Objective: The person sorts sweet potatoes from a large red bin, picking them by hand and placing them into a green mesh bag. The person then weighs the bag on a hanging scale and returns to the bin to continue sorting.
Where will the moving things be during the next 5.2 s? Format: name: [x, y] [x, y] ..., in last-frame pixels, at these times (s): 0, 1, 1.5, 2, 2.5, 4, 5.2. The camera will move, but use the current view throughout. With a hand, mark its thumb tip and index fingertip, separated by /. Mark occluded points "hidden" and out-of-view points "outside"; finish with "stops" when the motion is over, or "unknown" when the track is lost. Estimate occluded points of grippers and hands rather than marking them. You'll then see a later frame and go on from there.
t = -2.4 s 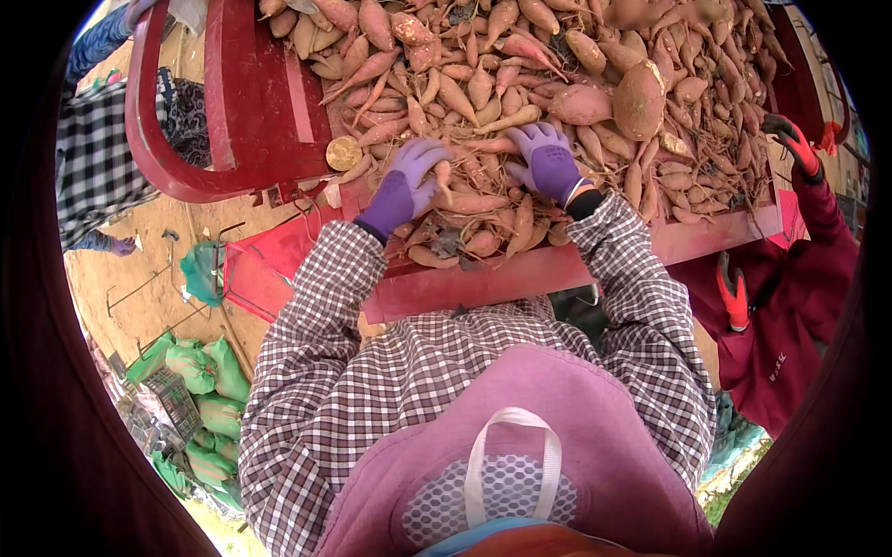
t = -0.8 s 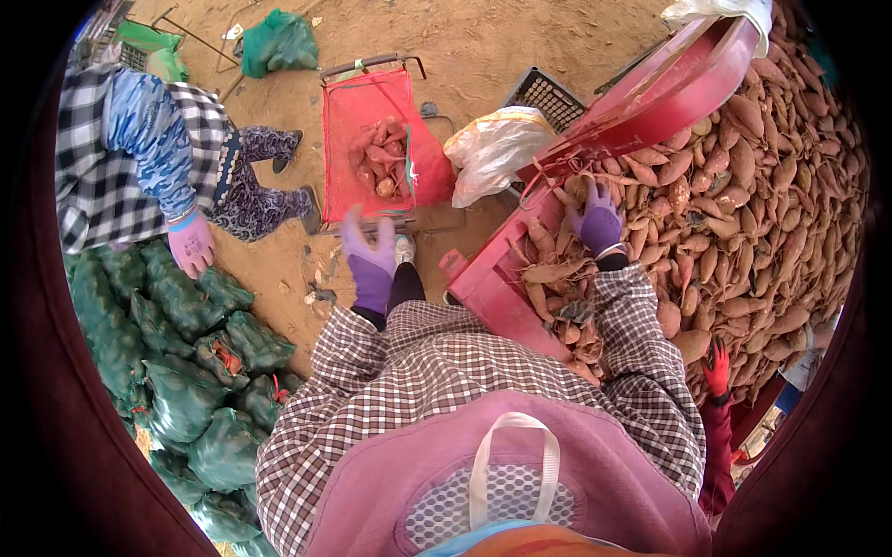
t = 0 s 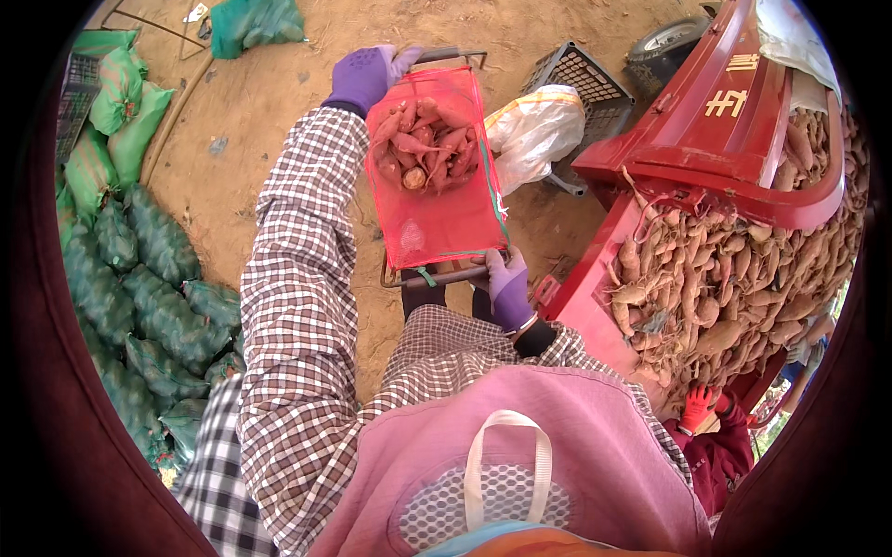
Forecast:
red mesh bag on a metal stand: [432, 167] [348, 189] [338, 195] [344, 191] [341, 193] [401, 195] [401, 195]
white woven sack with a yellow stripe: [534, 134] [534, 134] [532, 123] [528, 180] [495, 226] [446, 51] [501, 137]
left hand: [415, 53]/[389, 66] [234, 129]/[230, 152] [198, 151]/[199, 162] [200, 142]/[196, 159] [206, 141]/[202, 156] [417, 5]/outside [654, 313]/[684, 297]
right hand: [489, 247]/[490, 243] [402, 247]/[400, 241] [499, 129]/[538, 129] [503, 186]/[508, 198] [482, 222]/[485, 237] [501, 280]/[514, 252] [659, 301]/[676, 291]

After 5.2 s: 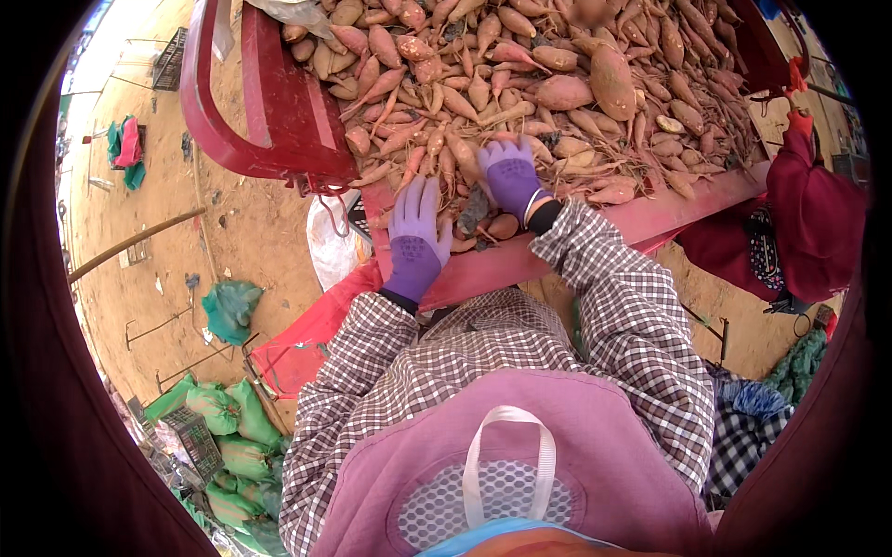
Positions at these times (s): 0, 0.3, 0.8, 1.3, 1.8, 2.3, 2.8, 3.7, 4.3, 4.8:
handful of tapered sweet potatoes: hidden [491, 206] [421, 196] [424, 214] [398, 123] [368, 135] [336, 149] [319, 342] hidden hidden
handful of reddish sweet potatoes: hidden hidden hidden hidden hidden hidden [356, 86] [399, 50] [305, 383] hidden
left hand: [447, 220]/[435, 181] [476, 218]/[477, 182] [431, 201]/[422, 202] [419, 188]/[427, 186] [417, 119]/[407, 116] [434, 117]/[398, 87] [345, 144]/[337, 125] [291, 352]/[300, 318] [293, 401]/[308, 389] [331, 283]/[318, 273]
right hand: [487, 180]/[487, 152] [523, 202]/[523, 176] [539, 119]/[548, 114] [442, 127]/[449, 117] [447, 39]/[451, 33] [449, 88]/[451, 77] [349, 95]/[358, 86] [407, 65]/[401, 71] [285, 363]/[285, 372] [411, 182]/[410, 156]

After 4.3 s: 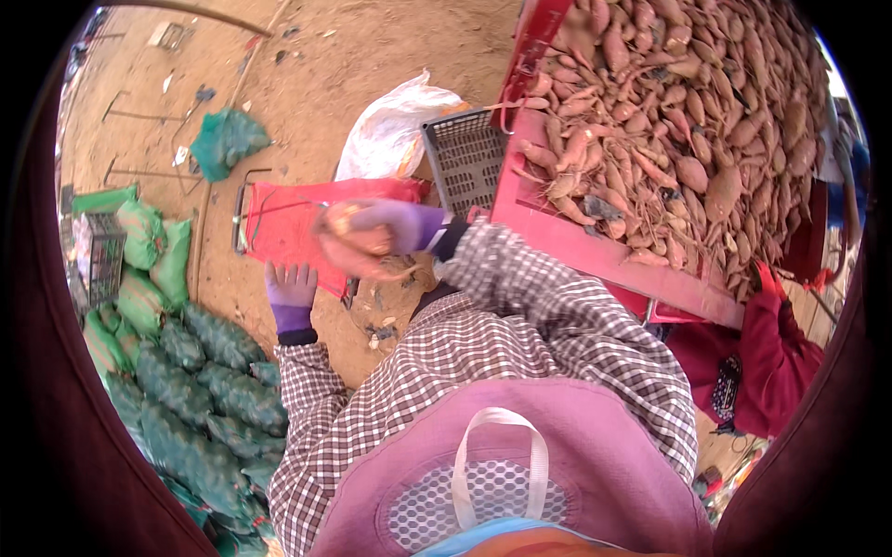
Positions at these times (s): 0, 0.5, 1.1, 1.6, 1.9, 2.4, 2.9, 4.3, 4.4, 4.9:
slender curved sweet potato: hidden [568, 157] [595, 111] [603, 134] [604, 138] [601, 134] [599, 134] hidden hidden hidden
thick oblong sweet potato: hidden hidden hidden hidden [687, 114] [631, 119] [626, 116] hidden hidden hidden
left hand: [265, 263]/[281, 260] [449, 163]/[433, 145] [614, 122]/[603, 115] [615, 112]/[616, 104] [621, 109]/[626, 111] [627, 107]/[633, 108] [621, 106]/[626, 111] [348, 369]/[350, 363] [368, 425]/[370, 419] [316, 471]/[316, 462]
right hand: [354, 203]/[329, 215] [573, 142]/[582, 124] [612, 119]/[613, 105] [663, 100]/[682, 93] [680, 116]/[697, 105] [660, 98]/[665, 87] [659, 91]/[645, 91] [338, 242]/[344, 242] [328, 263]/[332, 265] [211, 421]/[221, 417]

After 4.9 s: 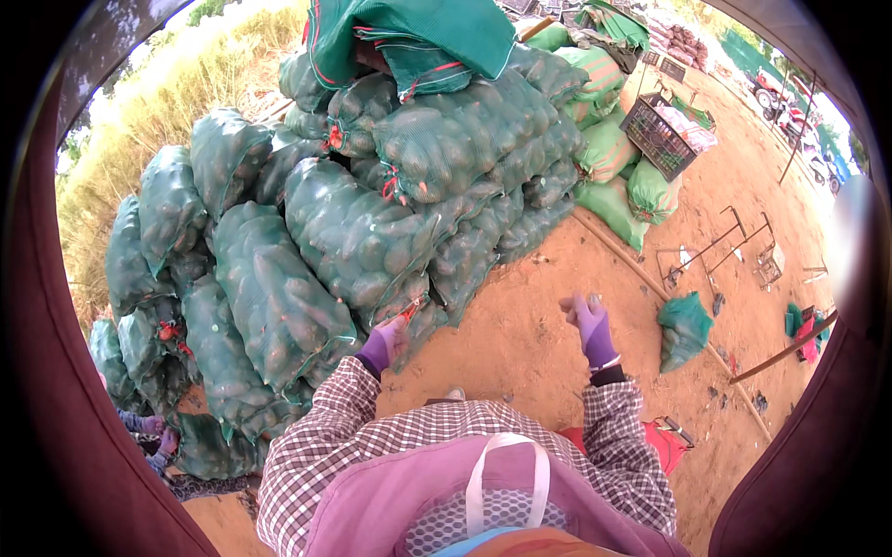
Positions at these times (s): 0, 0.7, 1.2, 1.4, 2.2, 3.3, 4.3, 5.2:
green mesh bag partly filled with sweet potatoes: [684, 329] [684, 329] [684, 329] [684, 329] [691, 327] [700, 325] [627, 317] [319, 448]
left hand: [398, 324]/[403, 320] [395, 235]/[394, 250] [492, 232]/[489, 236] [580, 222]/[572, 222] [672, 275]/[665, 268] [715, 299]/[715, 303] [677, 331]/[668, 335] [287, 500]/[287, 490]
right hand: [576, 299]/[564, 306] [452, 74]/[467, 75] [614, 283]/[612, 285] [665, 318]/[660, 322] [688, 320]/[689, 323] [692, 332]/[691, 335] [600, 301]/[603, 306] [240, 394]/[250, 399]

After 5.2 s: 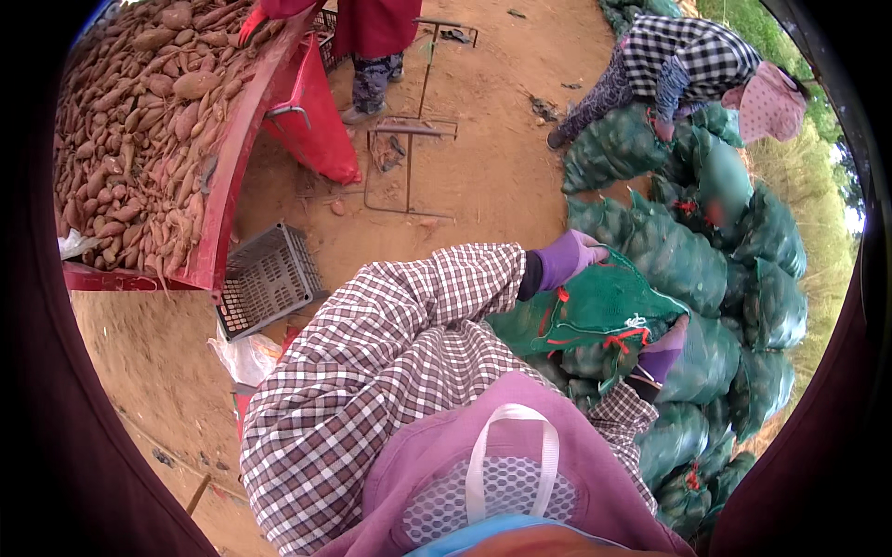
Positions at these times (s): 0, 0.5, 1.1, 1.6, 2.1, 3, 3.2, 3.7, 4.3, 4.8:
green mesh bag partly filled with sweet potatoes: [592, 309] [550, 155] [466, 91] [422, 84] [428, 73] [424, 95] [424, 95] [431, 99] [431, 87] [431, 109]
left hand: [608, 254]/[608, 258] [535, 87]/[538, 95] [431, 40]/[435, 49] [392, 49]/[393, 49] [401, 34]/[405, 36] [380, 152]/[376, 152] [400, 130]/[397, 134] [401, 110]/[406, 99] [375, 111]/[378, 109] [370, 143]/[373, 139]
right hand: [688, 314]/[672, 305] [620, 158]/[606, 160] [525, 78]/[515, 84] [477, 67]/[475, 61] [486, 50]/[479, 45] [449, 160]/[454, 163] [454, 104]/[452, 93] [453, 137]/[449, 136] [475, 119]/[474, 119] [467, 159]/[470, 153]

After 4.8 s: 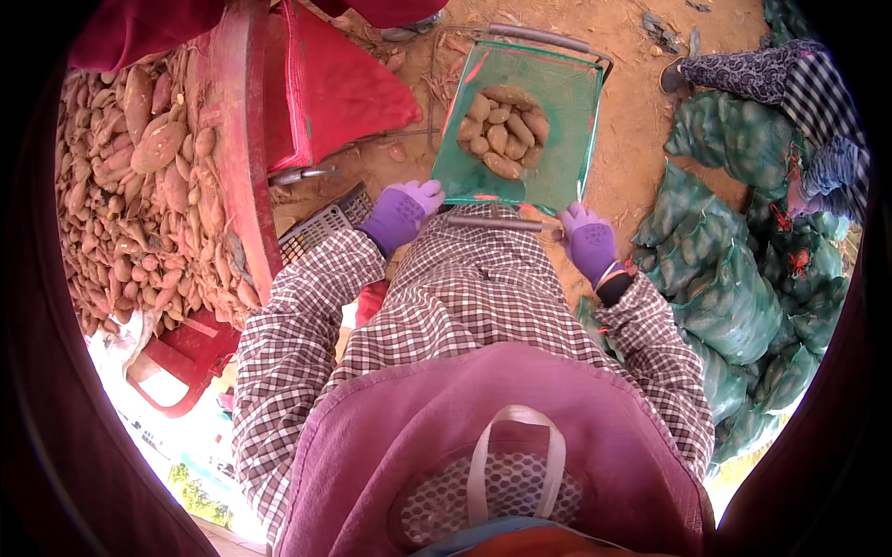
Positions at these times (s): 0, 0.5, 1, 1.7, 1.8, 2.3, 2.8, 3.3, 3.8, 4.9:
green mesh bag partly filled with sweet potatoes: [519, 125] [516, 120] [510, 108] [508, 111] [507, 108] [511, 112] [512, 111] [514, 102] [458, 99] [458, 99]
plump pink sweet potato: [176, 191] [176, 191] [176, 191] [176, 191] [176, 191] [176, 191] [176, 191] [176, 191] [176, 191] [186, 174]
left hand: [432, 209]/[434, 200] [427, 174]/[431, 165] [431, 193]/[423, 158] [430, 195]/[418, 168] [432, 191]/[418, 168] [434, 192]/[425, 185] [434, 191]/[423, 183] [430, 201]/[434, 177] [407, 262]/[365, 247] [200, 175]/[180, 175]
right hand: [561, 229]/[567, 220] [544, 240]/[559, 196] [546, 229]/[560, 189] [550, 209]/[573, 195] [551, 205]/[574, 194] [552, 206]/[570, 202] [553, 203]/[558, 195] [552, 200]/[557, 192] [560, 197]/[553, 172] [174, 165]/[161, 123]

